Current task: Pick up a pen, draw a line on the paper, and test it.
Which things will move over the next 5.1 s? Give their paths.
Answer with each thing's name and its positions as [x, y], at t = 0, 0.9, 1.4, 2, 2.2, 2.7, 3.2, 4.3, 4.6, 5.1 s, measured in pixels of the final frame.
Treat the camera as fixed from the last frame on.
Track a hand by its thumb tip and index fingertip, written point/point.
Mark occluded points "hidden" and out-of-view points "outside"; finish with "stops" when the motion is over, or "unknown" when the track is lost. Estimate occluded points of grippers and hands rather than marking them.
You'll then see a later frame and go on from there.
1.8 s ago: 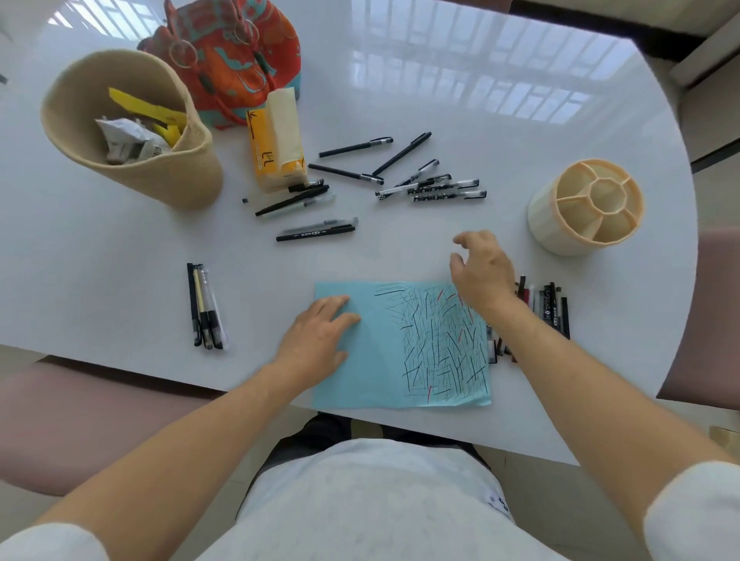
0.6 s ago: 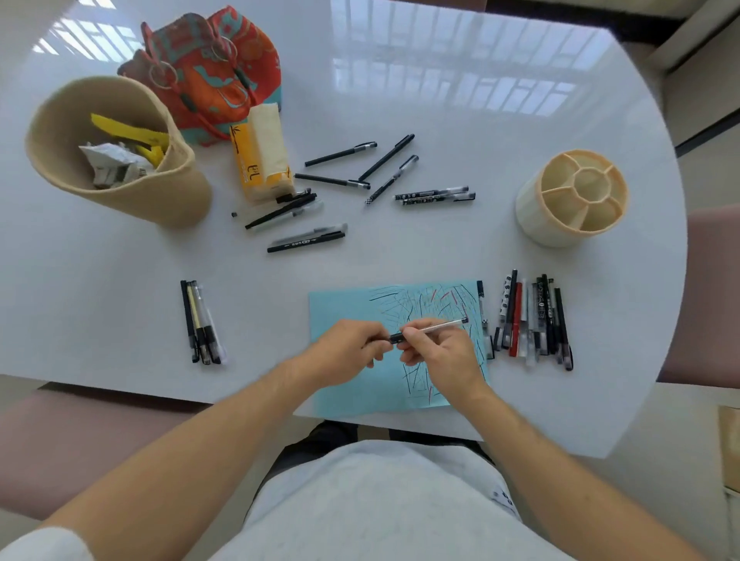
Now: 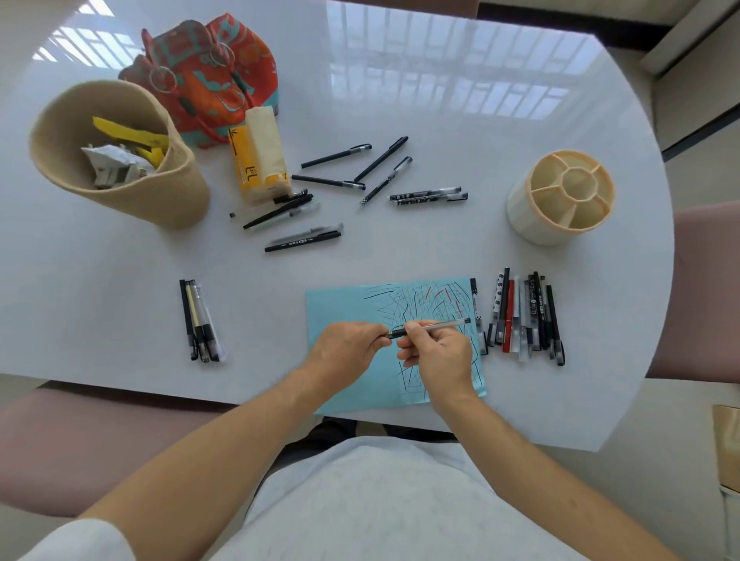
clear pen with black grip and cap: [425, 329] [425, 341] [420, 339] [365, 290] [290, 290] [233, 304] [218, 310] [221, 321] stops
black pen with white spots: [432, 199] [432, 199] [432, 199] [432, 199] [432, 199] [408, 219] [429, 298] [414, 334] [417, 335] [428, 342]
left hand: [387, 334]/[382, 337] [358, 351]/[356, 349] [371, 348]/[370, 343] [341, 322]/[343, 321] [281, 323]/[280, 321] [240, 334]/[233, 336] [226, 349]/[228, 351] [376, 357]/[369, 355] [375, 355]/[369, 355] [379, 348]/[376, 346]
right hand: [409, 323]/[403, 334] [411, 340]/[404, 342] [401, 340]/[401, 340] [377, 285]/[378, 293] [438, 212]/[434, 208] [434, 226]/[427, 212] [428, 301]/[424, 303] [401, 333]/[399, 332] [404, 336]/[404, 336] [418, 342]/[416, 343]

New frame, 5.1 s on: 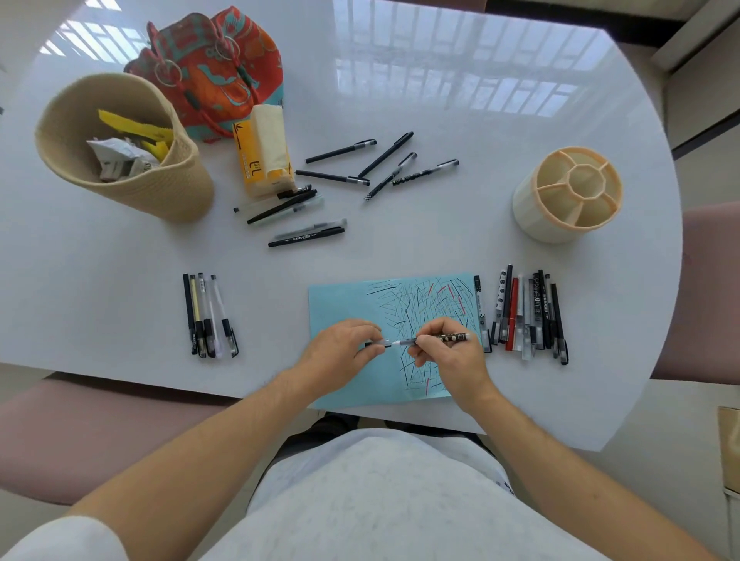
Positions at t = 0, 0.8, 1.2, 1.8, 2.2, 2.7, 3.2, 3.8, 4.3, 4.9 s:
black pen with white spots: [430, 339] [445, 319] [474, 296] [483, 305] stops
black patterned pen with clear cap: [425, 172] [425, 172] [425, 172] [425, 172] [407, 200] [432, 293] [434, 333] [421, 333] [422, 336] [412, 344]
left hand: [382, 344]/[379, 343] [383, 348]/[383, 333] [341, 355]/[346, 325] [331, 358]/[347, 323] [329, 355]/[346, 323] [373, 336]/[382, 319] [399, 353]/[399, 359] [364, 359]/[361, 356] [362, 359]/[359, 359] [373, 351]/[371, 348]
right hand: [420, 339]/[419, 340] [441, 318]/[437, 321] [471, 304]/[478, 287] [438, 195]/[434, 176] [445, 202]/[433, 195] [428, 302]/[429, 298] [422, 334]/[414, 338] [408, 330]/[402, 328] [411, 334]/[408, 334] [406, 339]/[401, 341]

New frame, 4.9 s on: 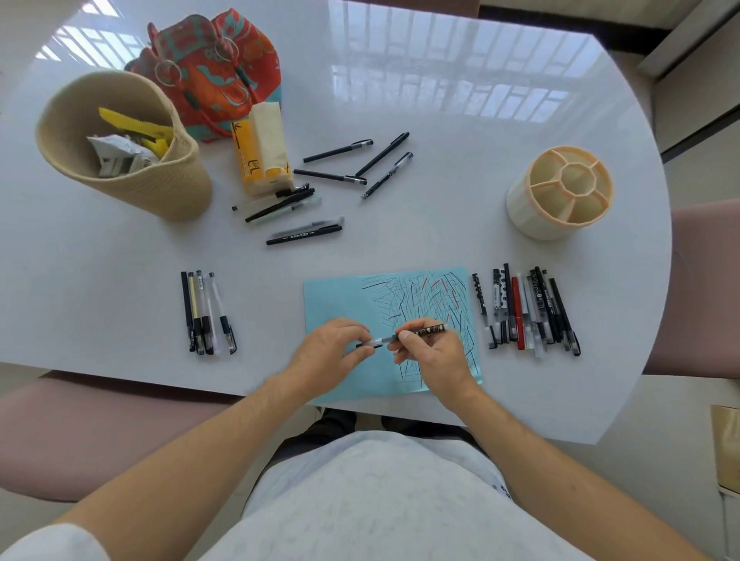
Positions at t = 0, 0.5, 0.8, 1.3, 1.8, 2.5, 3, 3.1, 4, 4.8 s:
black patterned pen with clear cap: [409, 334] [439, 315] [470, 295] stops
solid black pen with white lettering: [304, 235] [304, 235] [304, 235] [304, 235] [326, 250] [416, 321] [420, 329] [414, 332] [425, 332] [474, 308]
left hand: [371, 346]/[369, 344] [389, 348]/[387, 329] [340, 340]/[341, 315] [321, 345]/[331, 319] [320, 347]/[331, 321] [382, 334]/[377, 344] [362, 344]/[362, 341] [363, 347]/[362, 346] [369, 346]/[370, 342] [368, 338]/[369, 317]
right hand: [403, 334]/[399, 336] [433, 313]/[428, 317] [470, 309]/[473, 290] [377, 251]/[375, 243] [343, 253]/[334, 243] [405, 321]/[397, 331] [409, 333]/[403, 330] [403, 336]/[397, 333] [415, 335]/[409, 335] [468, 308]/[471, 303]

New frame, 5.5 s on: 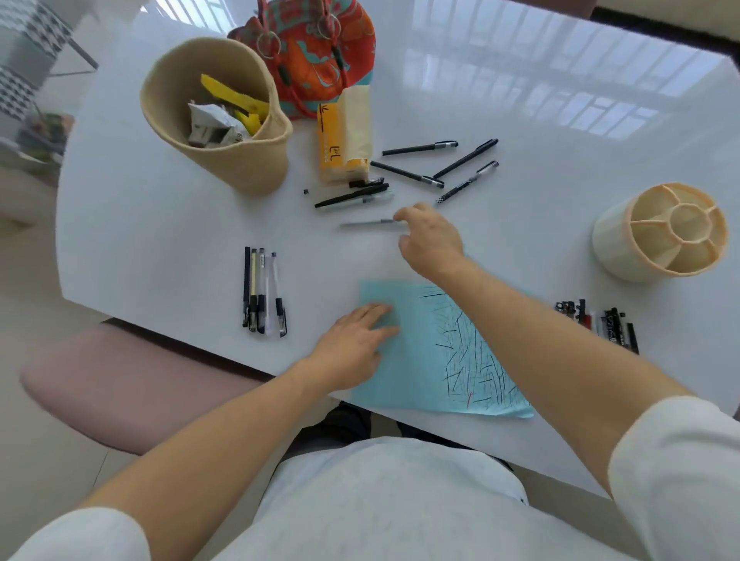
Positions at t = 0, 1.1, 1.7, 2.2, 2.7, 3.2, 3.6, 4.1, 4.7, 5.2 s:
light gray pen: [376, 222] [490, 358] [491, 365] [489, 369] [496, 370] [501, 356] [554, 332] [546, 354] stops
dark patterned pen with clear cap: [467, 183] [467, 183] [467, 183] [467, 183] [467, 183] [467, 183] [467, 183] [467, 183] [460, 208] [488, 312]
left hand: [371, 349]/[396, 324] [442, 368]/[433, 375] [404, 360]/[396, 359] [403, 360]/[396, 360] [427, 363]/[420, 360] [444, 360]/[435, 361] [399, 350]/[407, 320] [371, 347]/[387, 322] [369, 346]/[385, 325] [442, 334]/[452, 327]
right hand: [410, 234]/[398, 217] [462, 356]/[457, 360] [461, 360]/[461, 362] [463, 366]/[458, 362] [467, 359]/[463, 360] [477, 346]/[473, 350] [527, 333]/[534, 327] [509, 288]/[511, 276] [484, 212]/[472, 204] [485, 312]/[484, 312]

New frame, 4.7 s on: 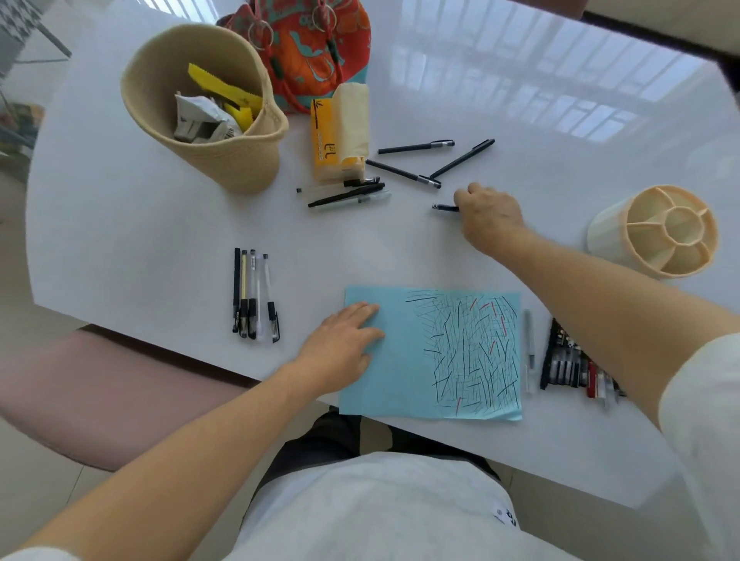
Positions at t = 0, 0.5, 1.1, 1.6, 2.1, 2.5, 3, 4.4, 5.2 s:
dark patterned pen with clear cap: [457, 208] [491, 316] [546, 342] [461, 373] [480, 379] [472, 368] [475, 364] hidden [547, 351]
pale green pen: [355, 201] [355, 201] [355, 201] [355, 201] [355, 201] [355, 201] [355, 201] [355, 201] [460, 271]
left hand: [366, 350]/[382, 329] [443, 339]/[452, 331] [395, 353]/[393, 357] [400, 366]/[394, 368] [400, 367]/[394, 369] [414, 366]/[411, 362] [430, 369]/[427, 377] [358, 353]/[371, 333] [380, 337]/[386, 318]
right hand: [481, 213]/[469, 205] [486, 316]/[485, 315] [534, 335]/[521, 341] [445, 371]/[443, 368] [462, 378]/[459, 378] [457, 368]/[458, 367] [464, 358]/[459, 364] [395, 218]/[382, 204] [442, 282]/[441, 278]

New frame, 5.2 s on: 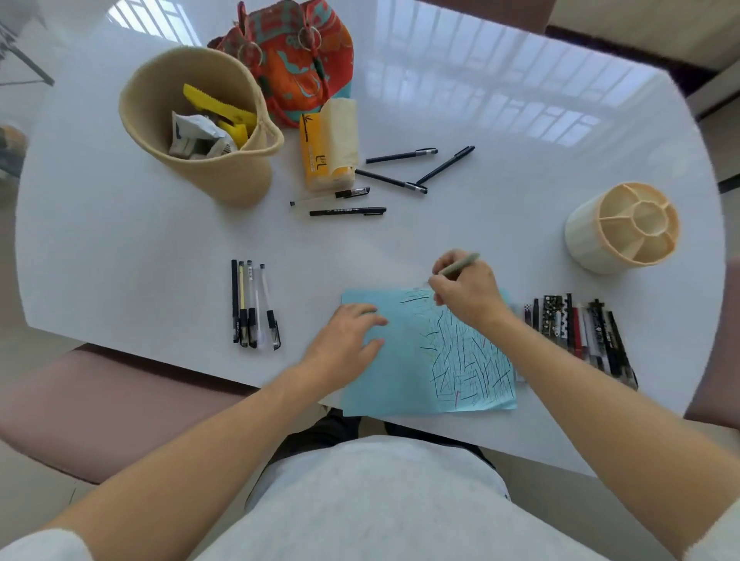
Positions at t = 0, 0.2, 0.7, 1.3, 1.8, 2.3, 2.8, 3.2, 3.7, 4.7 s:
pale green pen: [451, 270] [464, 330] [526, 354] [452, 374] [476, 363] [471, 353] [477, 349] [478, 348] [475, 345] [519, 316]
left hand: [379, 337]/[384, 319] [424, 350]/[431, 335] [378, 343]/[371, 347] [392, 360]/[392, 356] [399, 358]/[399, 351] [418, 358]/[419, 355] [426, 356]/[424, 356] [428, 354]/[428, 348] [431, 361]/[428, 369] [369, 359]/[378, 340]
right hand: [435, 281]/[434, 277] [450, 332]/[447, 334] [503, 350]/[493, 355] [440, 373]/[440, 373] [459, 361]/[460, 358] [455, 352]/[455, 355] [463, 348]/[462, 350] [464, 345]/[465, 349] [462, 345]/[458, 348] [433, 275]/[430, 262]

